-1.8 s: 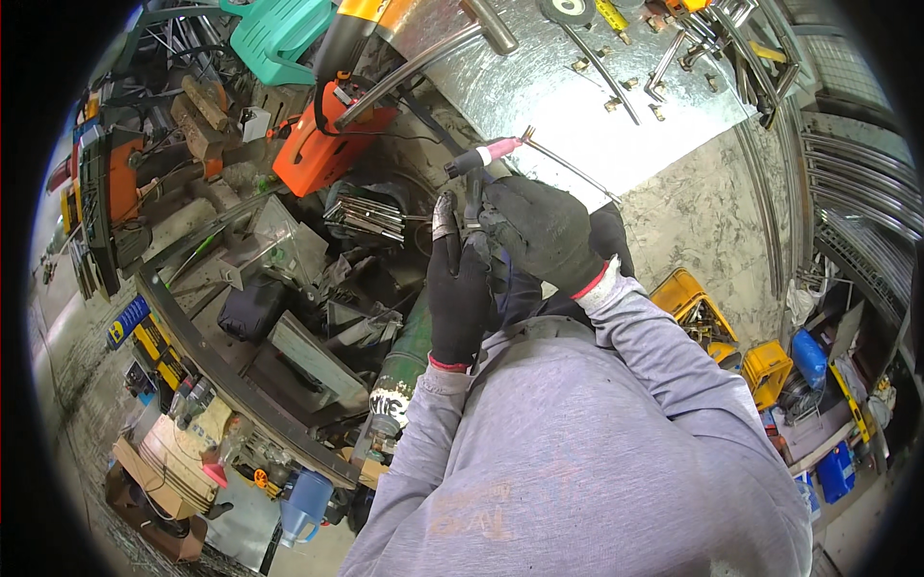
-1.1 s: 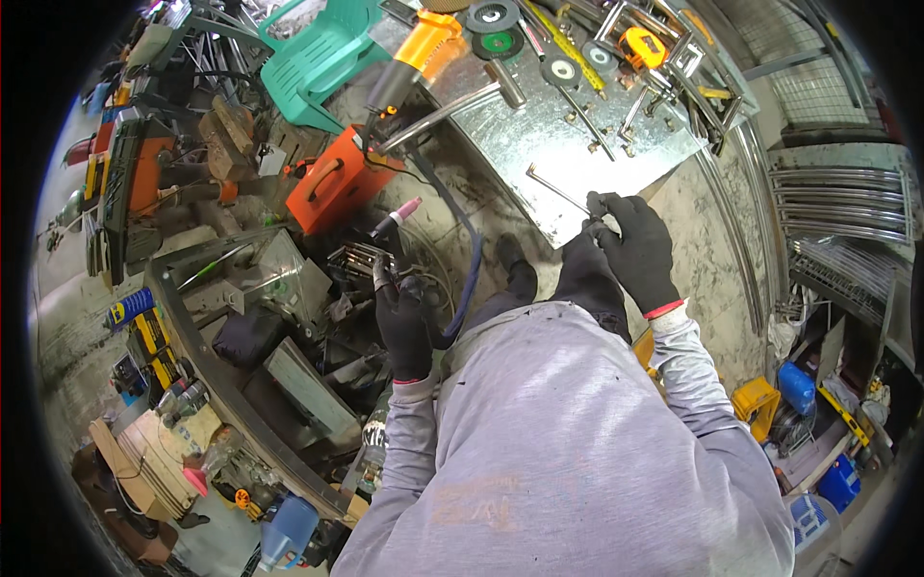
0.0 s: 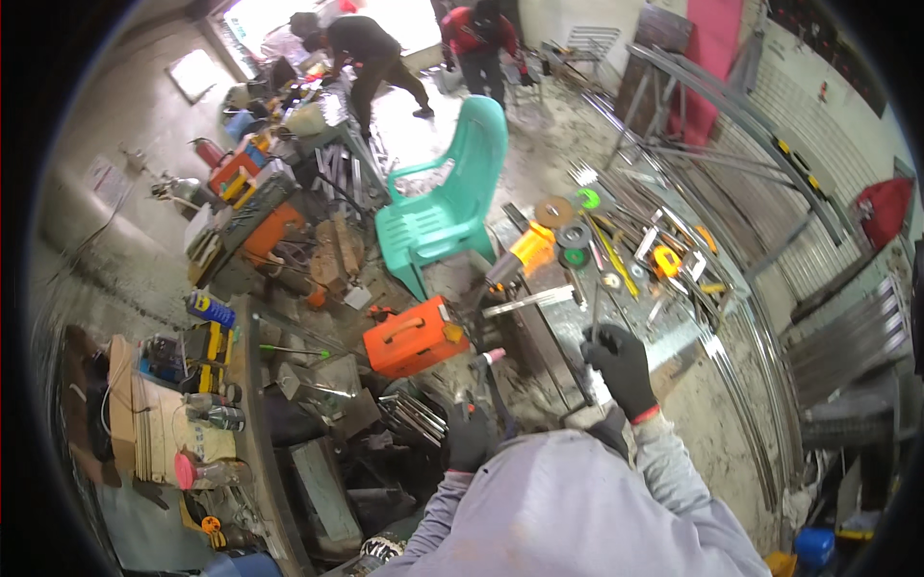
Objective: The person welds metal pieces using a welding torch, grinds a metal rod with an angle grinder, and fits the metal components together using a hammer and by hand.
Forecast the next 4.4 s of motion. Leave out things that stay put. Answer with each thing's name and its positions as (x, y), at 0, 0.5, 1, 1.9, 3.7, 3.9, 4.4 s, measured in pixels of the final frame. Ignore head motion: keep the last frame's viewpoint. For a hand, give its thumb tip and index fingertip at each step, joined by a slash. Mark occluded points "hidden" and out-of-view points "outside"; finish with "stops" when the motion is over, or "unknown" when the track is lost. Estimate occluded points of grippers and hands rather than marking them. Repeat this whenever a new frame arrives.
TIG welding torch with pink nozzle: (481, 376) (478, 377) (478, 379) (480, 380) (501, 393) (496, 394) (481, 396)
thin steel rod with short bent end: (595, 317) (602, 297) (600, 300) (608, 311) (611, 364) stops
left hand: (478, 406)/(466, 386) (477, 407)/(470, 388) (477, 405)/(468, 385) (478, 410)/(470, 390) (498, 420)/(486, 400) (495, 423)/(486, 405) (483, 424)/(477, 408)
right hand: (589, 349)/(587, 337) (594, 335)/(594, 320) (596, 339)/(591, 323) (604, 353)/(591, 331) (656, 379)/(651, 383) (626, 369)/(614, 379) (616, 363)/(606, 379)

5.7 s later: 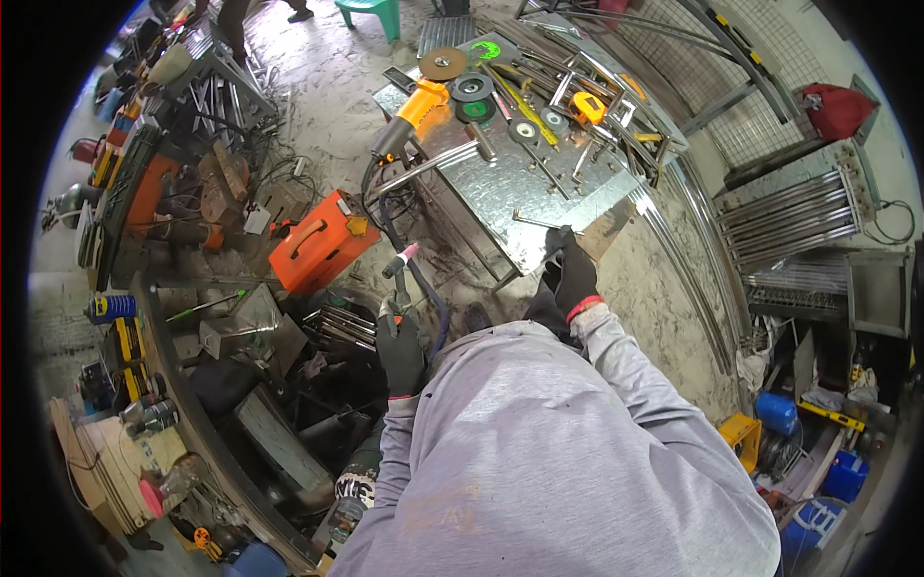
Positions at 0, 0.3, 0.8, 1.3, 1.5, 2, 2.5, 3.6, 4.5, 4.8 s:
TIG welding torch with pink nozzle: (400, 284) (412, 273) (404, 278) (408, 276) (405, 278) (408, 278) (409, 281) (427, 253) hidden hidden
thin steel rod with short bent end: (546, 225) (550, 222) (579, 239) (567, 211) (564, 217) (566, 219) (568, 226) (533, 207) (531, 219) (531, 219)
left hand: (409, 314)/(395, 295) (410, 311)/(399, 292) (410, 311)/(397, 292) (411, 309)/(401, 287) (410, 310)/(402, 290) (416, 310)/(409, 291) (416, 310)/(411, 294) (432, 273)/(436, 272) (497, 267)/(497, 265) (495, 278)/(495, 273)
right hand: (564, 235)/(555, 242) (549, 229)/(547, 232) (595, 232)/(580, 238) (573, 194)/(555, 195) (573, 197)/(548, 195) (559, 206)/(535, 197) (555, 212)/(539, 223) (532, 219)/(537, 224) (597, 362)/(604, 349) (589, 359)/(598, 345)

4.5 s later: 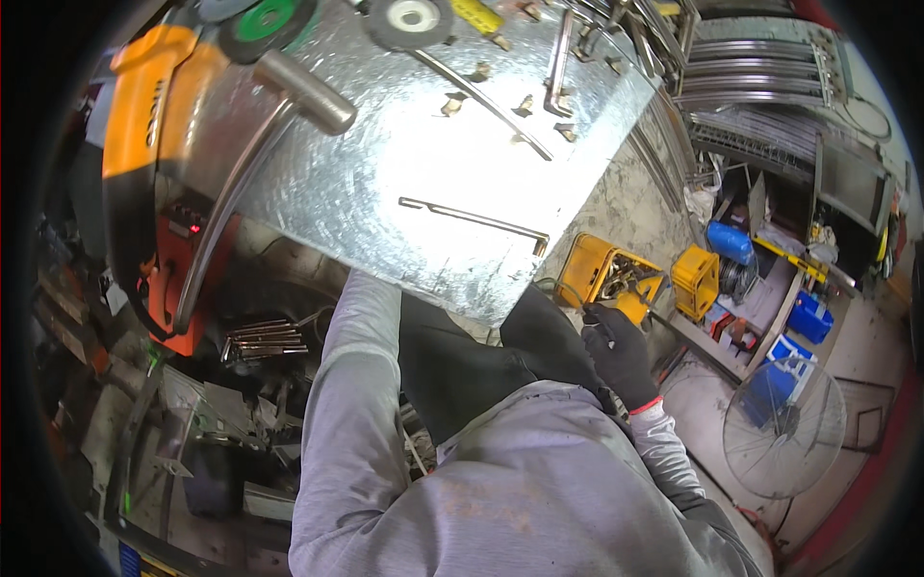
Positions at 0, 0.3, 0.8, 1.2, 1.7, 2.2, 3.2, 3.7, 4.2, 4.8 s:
thin steel rod with short bent end: (475, 219) (475, 219) (475, 219) (464, 220) (464, 200) (552, 240) (554, 286) (535, 251) (368, 220) (458, 227)
orange angle grinder: (137, 123) (137, 123) (137, 123) (137, 123) (137, 123) (137, 123) (137, 123) (137, 123) (137, 123) (147, 102)
left hand: (395, 194)/(394, 189) (399, 211)/(396, 203) (302, 305)/(280, 281) (377, 224)/(393, 182) (422, 252)/(418, 199) (495, 317)/(485, 280) (532, 348)/(532, 302) (511, 331)/(509, 288) (371, 232)/(339, 212) (165, 133)/(141, 138)
right hand: (588, 332)/(590, 308) (580, 338)/(584, 312) (601, 303)/(595, 281) (596, 240)/(584, 215) (605, 283)/(569, 273) (550, 263)/(514, 267) (549, 317)/(506, 290) (530, 295)/(489, 271) (543, 272)/(509, 251) (607, 332)/(578, 296)

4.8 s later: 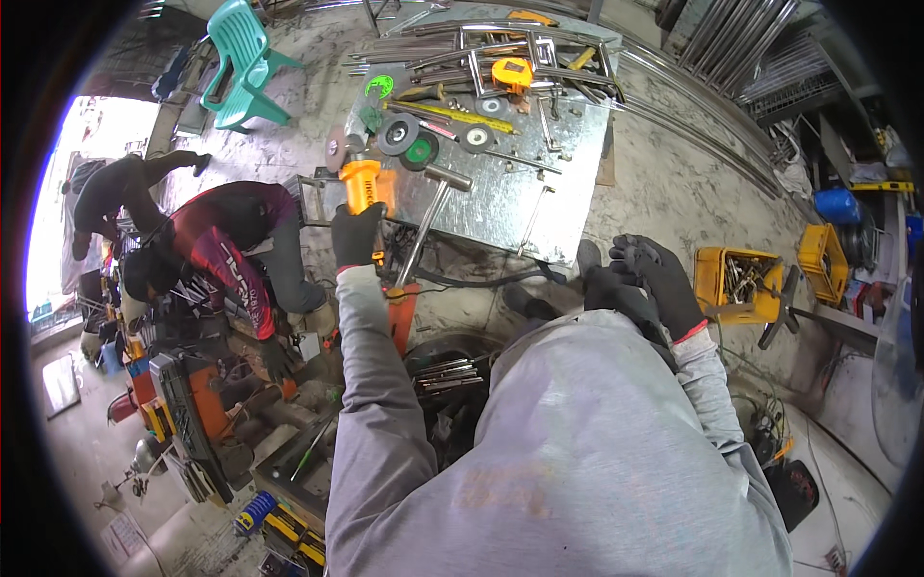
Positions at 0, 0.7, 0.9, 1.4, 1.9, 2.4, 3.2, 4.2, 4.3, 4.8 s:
thin steel rod with short bent end: (533, 219) (533, 219) (533, 219) (533, 219) (524, 228) (556, 228) (554, 262) (560, 270) stops
orange angle grinder: (361, 195) (506, 289) (509, 296) (509, 291) (468, 342) (457, 355) (542, 335) (550, 339) stops
left hand: (379, 209)/(360, 213) (533, 353)/(520, 328) (552, 372)/(538, 347) (539, 357)/(504, 326) (506, 355)/(487, 341) (489, 369)/(472, 349) (558, 364)/(538, 343) (559, 361)/(526, 336) (563, 361)/(530, 336) (562, 368)/(528, 336)
right hand: (632, 250)/(618, 243) (490, 302)/(472, 288) (496, 307)/(476, 289) (492, 304)/(478, 290) (531, 218)/(514, 211) (569, 228)/(566, 222) (575, 263)/(561, 263) (583, 275)/(567, 268) stops

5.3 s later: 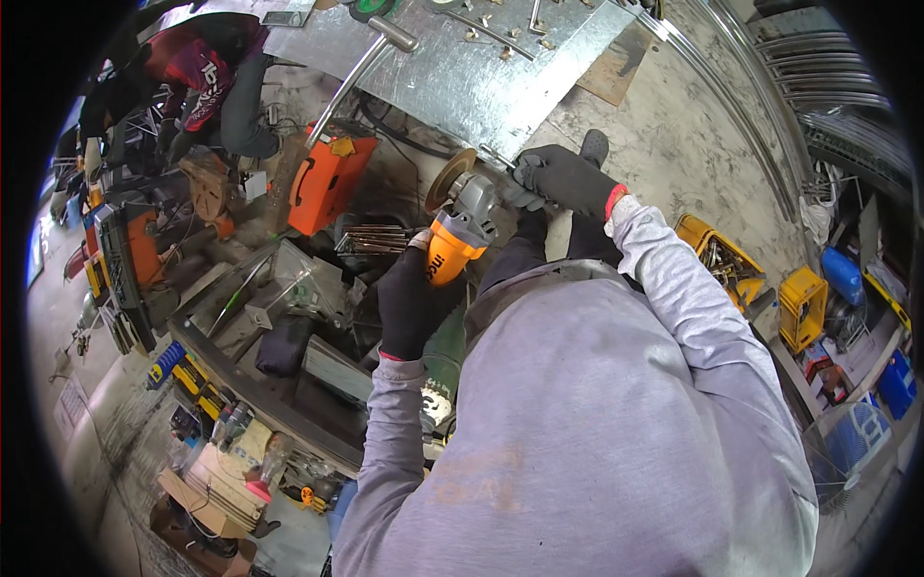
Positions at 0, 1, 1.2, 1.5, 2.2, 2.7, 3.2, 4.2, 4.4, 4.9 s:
orange angle grinder: (453, 244) (460, 239) (462, 235) stops

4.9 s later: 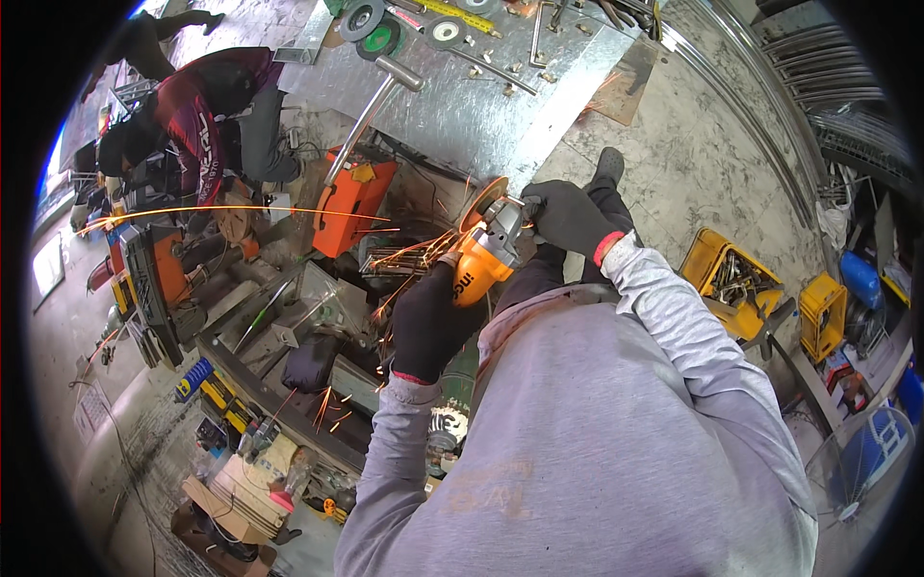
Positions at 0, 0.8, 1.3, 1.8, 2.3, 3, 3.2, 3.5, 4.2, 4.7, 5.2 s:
thin steel rod with short bent end: (517, 202) (514, 193) (514, 191) (521, 181) (531, 207) (515, 167) (515, 163) (518, 169) (525, 173) (509, 146) (509, 146)
orange angle grinder: (482, 264) (451, 281) (452, 286) (451, 284) (448, 289) (440, 298) (438, 295) (438, 290) (438, 289) (432, 290) (428, 277)
left hand: (480, 301)/(454, 257) (472, 315)/(447, 277) (471, 317)/(452, 286) (473, 317)/(457, 287) (470, 321)/(454, 289) (470, 322)/(454, 305) (467, 318)/(453, 304) (466, 315)/(453, 298) (463, 317)/(452, 301) (462, 317)/(447, 298) (455, 303)/(444, 295)
right hand: (534, 212)/(531, 206) (532, 207)/(525, 217) (527, 207)/(526, 213) (538, 200)/(545, 205) (539, 208)/(524, 201) (531, 187)/(541, 167) (531, 188)/(544, 176) (528, 206)/(552, 196) (529, 184)/(535, 171) (519, 119)/(485, 83) (733, 125)/(583, 56)

